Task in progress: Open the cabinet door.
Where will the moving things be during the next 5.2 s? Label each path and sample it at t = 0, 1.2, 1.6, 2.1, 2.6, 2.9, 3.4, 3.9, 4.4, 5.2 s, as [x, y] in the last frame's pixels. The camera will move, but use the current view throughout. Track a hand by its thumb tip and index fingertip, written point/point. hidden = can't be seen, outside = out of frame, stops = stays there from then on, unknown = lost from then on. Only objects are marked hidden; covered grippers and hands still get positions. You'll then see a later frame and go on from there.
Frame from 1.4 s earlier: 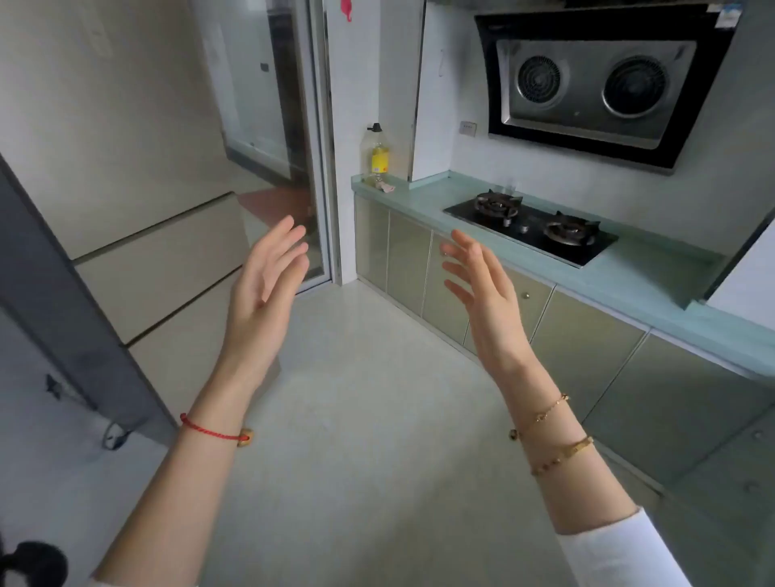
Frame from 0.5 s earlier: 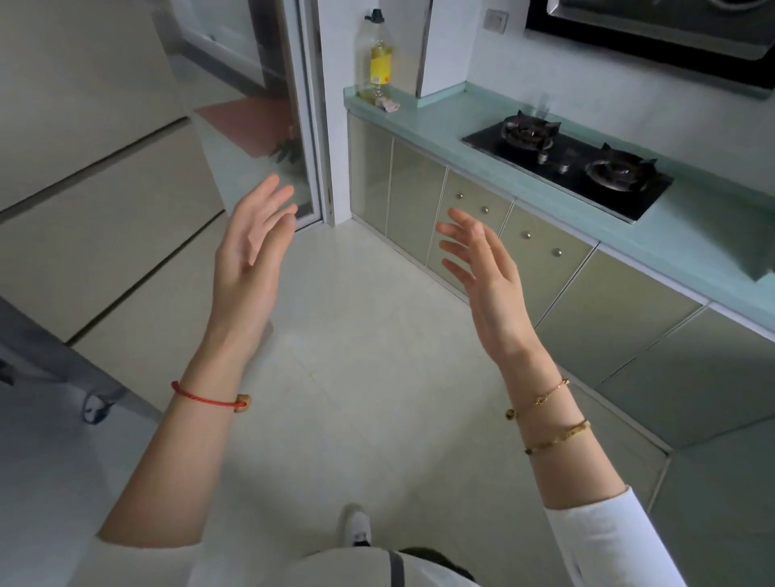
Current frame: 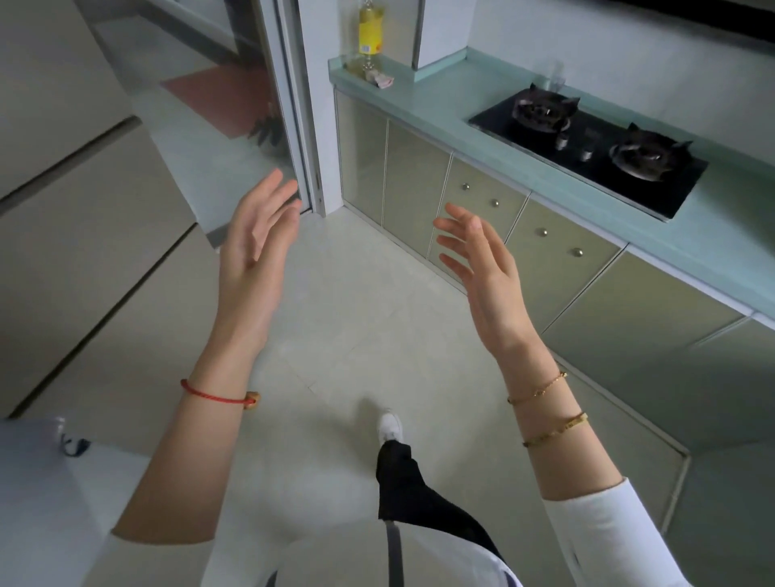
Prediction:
olive-green cabinet door: [361, 157] [361, 157] [361, 157] [361, 157] [361, 157] [361, 157] [361, 157] [361, 157] [359, 144] [321, 149]
left hand: [294, 209]/[283, 175] [299, 18]/[298, 11] [303, 1]/outside outside outside [329, 8]/[337, 5] [354, 103]/[359, 98] [373, 115]/[377, 110] [373, 114]/[376, 111] [310, 121]/[312, 113]
right hand: [471, 222]/[446, 211] [374, 36]/[367, 38] [366, 26]/[361, 26] [371, 8]/[367, 11] [369, 11]/[369, 15] [364, 30]/[366, 33] [378, 109]/[378, 106] [385, 122]/[390, 119] [383, 121]/[389, 117] [311, 120]/[312, 118]

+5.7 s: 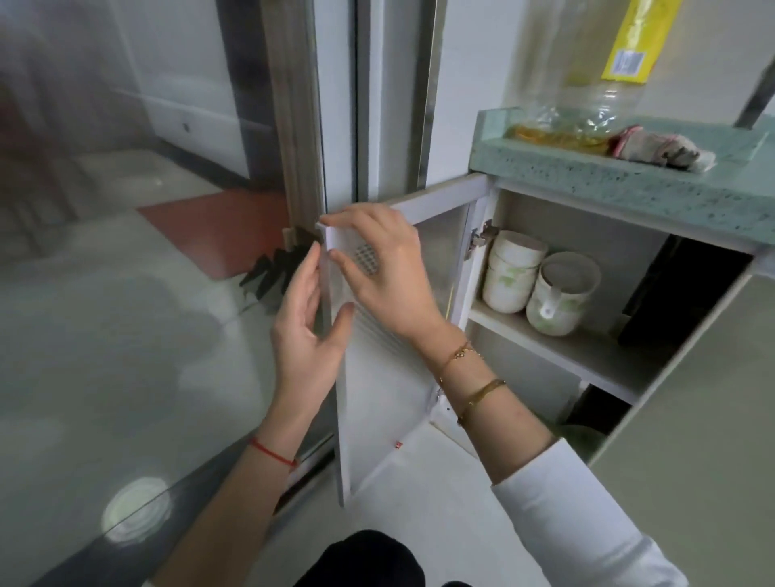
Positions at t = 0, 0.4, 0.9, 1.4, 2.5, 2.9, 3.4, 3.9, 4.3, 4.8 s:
olive-green cabinet door: [397, 341] [394, 337] [440, 412] stops
olive-green cabinet door: [702, 448] [702, 448] [702, 448] outside outside outside outside outside outside outside
left hand: [351, 308]/[317, 249] [338, 297]/[306, 245] [589, 331]/[592, 291] [765, 300]/[730, 267] outside outside unknown
right hand: [337, 248]/[330, 221] [342, 247]/[340, 208] [658, 304]/[668, 286] outside outside outside unknown

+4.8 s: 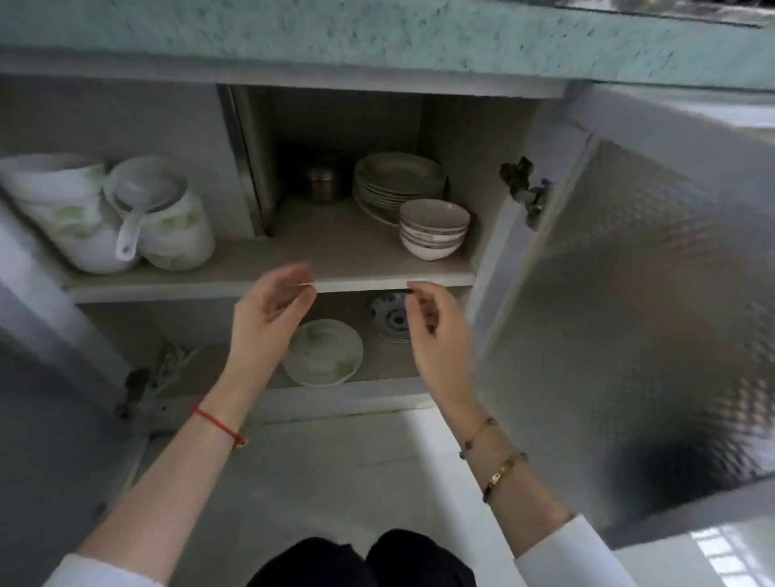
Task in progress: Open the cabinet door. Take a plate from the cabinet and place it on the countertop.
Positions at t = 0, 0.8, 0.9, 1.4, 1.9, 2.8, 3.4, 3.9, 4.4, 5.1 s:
white plate with green leaf pattern: [322, 352] [323, 354] [324, 355] [325, 356] [324, 362] [301, 363] hidden hidden hidden hidden
left hand: [311, 296]/[310, 271] [288, 354]/[282, 343] [289, 356]/[286, 349] [288, 364]/[292, 350] [279, 367]/[282, 349] [190, 357]/[192, 301] unknown
right hand: [411, 299]/[410, 285] [359, 356]/[361, 351] [360, 355]/[362, 349] [360, 355]/[361, 351] [367, 360]/[366, 353] [401, 358]/[404, 340] unknown

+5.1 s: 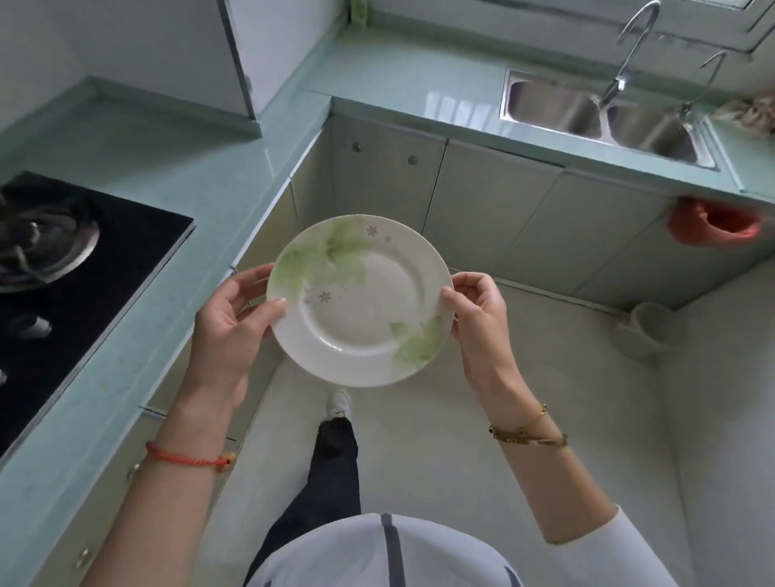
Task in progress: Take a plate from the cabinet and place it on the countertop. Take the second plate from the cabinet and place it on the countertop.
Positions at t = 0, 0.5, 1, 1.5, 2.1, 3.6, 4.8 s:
white plate with green leaf pattern: [361, 300] [357, 123] [383, 52] [385, 9] [377, 8] [369, 43] [369, 43]
left hand: [281, 302]/[274, 268] [301, 110]/[301, 84] [343, 40]/[342, 24] [355, 4]/outside [358, 8]/outside [353, 27]/[342, 24] [364, 23]/[353, 15]
right hand: [443, 293]/[446, 284] [418, 130]/[421, 123] [428, 59]/[430, 54] [421, 12]/[422, 12] [406, 10]/[407, 10] [400, 27]/[400, 30] [378, 5]/[371, 5]

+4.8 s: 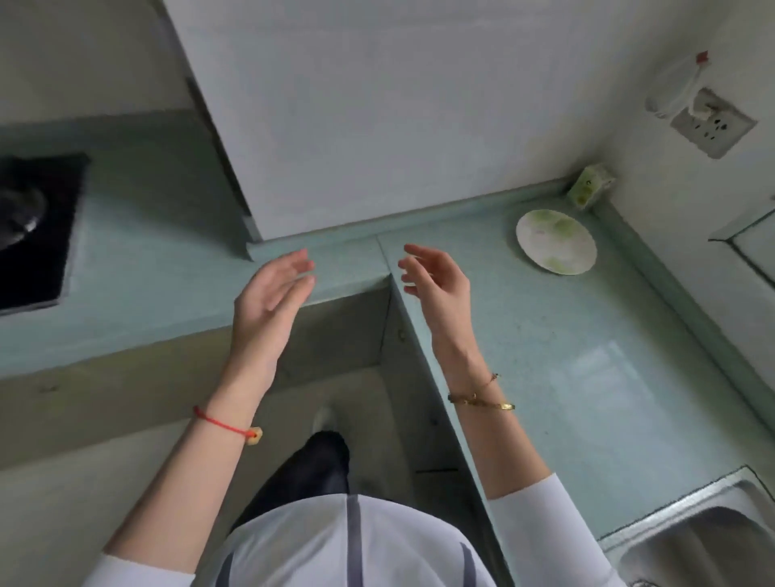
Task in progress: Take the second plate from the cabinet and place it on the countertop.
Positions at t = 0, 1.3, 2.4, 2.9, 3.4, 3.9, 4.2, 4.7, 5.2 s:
right hand: [408, 262]/[406, 251] outside unknown

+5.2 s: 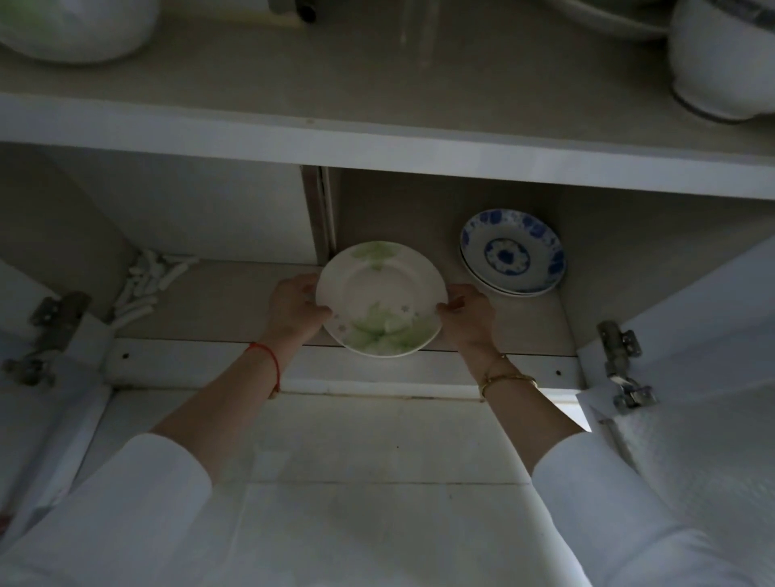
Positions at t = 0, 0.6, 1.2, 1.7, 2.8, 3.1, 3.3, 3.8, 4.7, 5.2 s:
white plate with green leaf pattern: [381, 299] [385, 301] [386, 330] [509, 574] hidden hidden hidden hidden hidden hidden
left hand: [326, 314]/[326, 284] [331, 327]/[322, 295] [309, 364]/[298, 320] unknown
right hand: [441, 310]/[445, 294] [440, 313]/[447, 296] [471, 332]/[476, 321] outside unknown

